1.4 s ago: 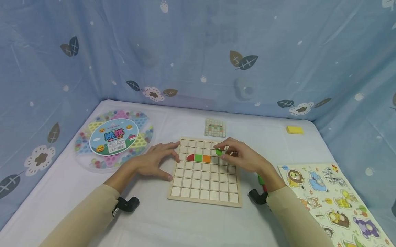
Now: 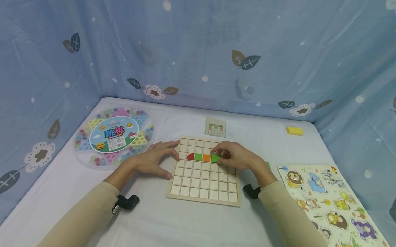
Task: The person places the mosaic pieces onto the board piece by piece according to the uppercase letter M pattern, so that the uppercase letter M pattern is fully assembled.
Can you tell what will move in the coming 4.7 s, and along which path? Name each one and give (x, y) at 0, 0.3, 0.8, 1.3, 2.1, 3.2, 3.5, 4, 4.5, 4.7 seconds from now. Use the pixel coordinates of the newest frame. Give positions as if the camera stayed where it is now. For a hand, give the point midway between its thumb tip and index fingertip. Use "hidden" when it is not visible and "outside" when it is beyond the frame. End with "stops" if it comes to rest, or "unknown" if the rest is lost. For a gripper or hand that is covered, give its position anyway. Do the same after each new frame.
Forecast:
right hand: (215, 158) (216, 158) (216, 158) (217, 160) (237, 160) (255, 175) (261, 181) (266, 188) stops

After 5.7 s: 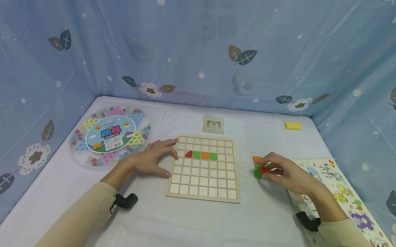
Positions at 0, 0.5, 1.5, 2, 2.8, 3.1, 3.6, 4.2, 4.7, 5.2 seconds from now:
red quarter-circle tile: (263, 169) (254, 163) (231, 155) (225, 153) (222, 157) stops
right hand: (263, 172) (255, 167) (232, 156) (226, 155) (222, 158) (222, 158) (221, 158) (225, 157) (237, 159) (247, 167)

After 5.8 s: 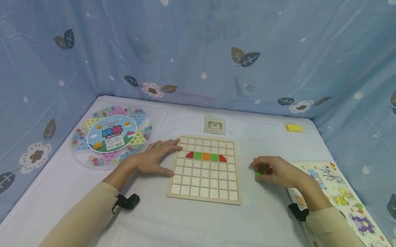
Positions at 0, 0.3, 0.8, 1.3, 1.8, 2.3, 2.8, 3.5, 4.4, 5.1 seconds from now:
green square tile: (259, 176) (260, 177) (257, 172) (251, 162) (242, 160) (232, 157) (221, 152) (205, 154) (192, 159) (189, 161)
right hand: (255, 175) (258, 178) (255, 173) (251, 163) (243, 161) (233, 158) (222, 155) (206, 156) (189, 161) (185, 163)

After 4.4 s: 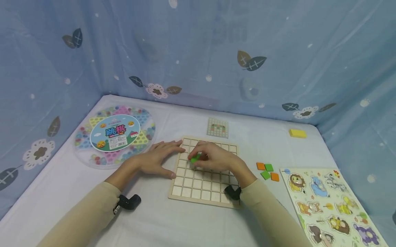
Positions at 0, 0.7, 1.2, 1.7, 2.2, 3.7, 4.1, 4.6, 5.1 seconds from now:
right hand: (191, 163) (188, 165) (188, 166) (189, 166) (202, 165) (247, 161) (257, 160) (261, 165) (260, 167)

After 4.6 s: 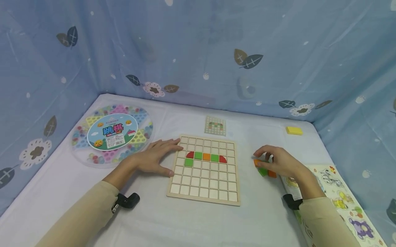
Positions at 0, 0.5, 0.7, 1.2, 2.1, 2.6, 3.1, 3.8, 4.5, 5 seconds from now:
orange square tile: (257, 163) (257, 163) (257, 163) (253, 156) (236, 150) (221, 150) (205, 154) (195, 159) (188, 168) (188, 169)
right hand: (258, 162) (258, 165) (257, 164) (253, 155) (237, 153) (222, 152) (206, 155) (193, 160) (186, 169) (185, 169)

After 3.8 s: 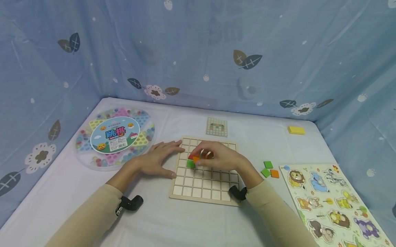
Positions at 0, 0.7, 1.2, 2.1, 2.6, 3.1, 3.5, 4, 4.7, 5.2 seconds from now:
orange square tile: (196, 160) (189, 169) (189, 170) stops
right hand: (194, 161) (188, 170) (187, 171) (190, 174) (204, 170) (225, 167) (241, 164) (252, 167) (265, 173) (267, 176)

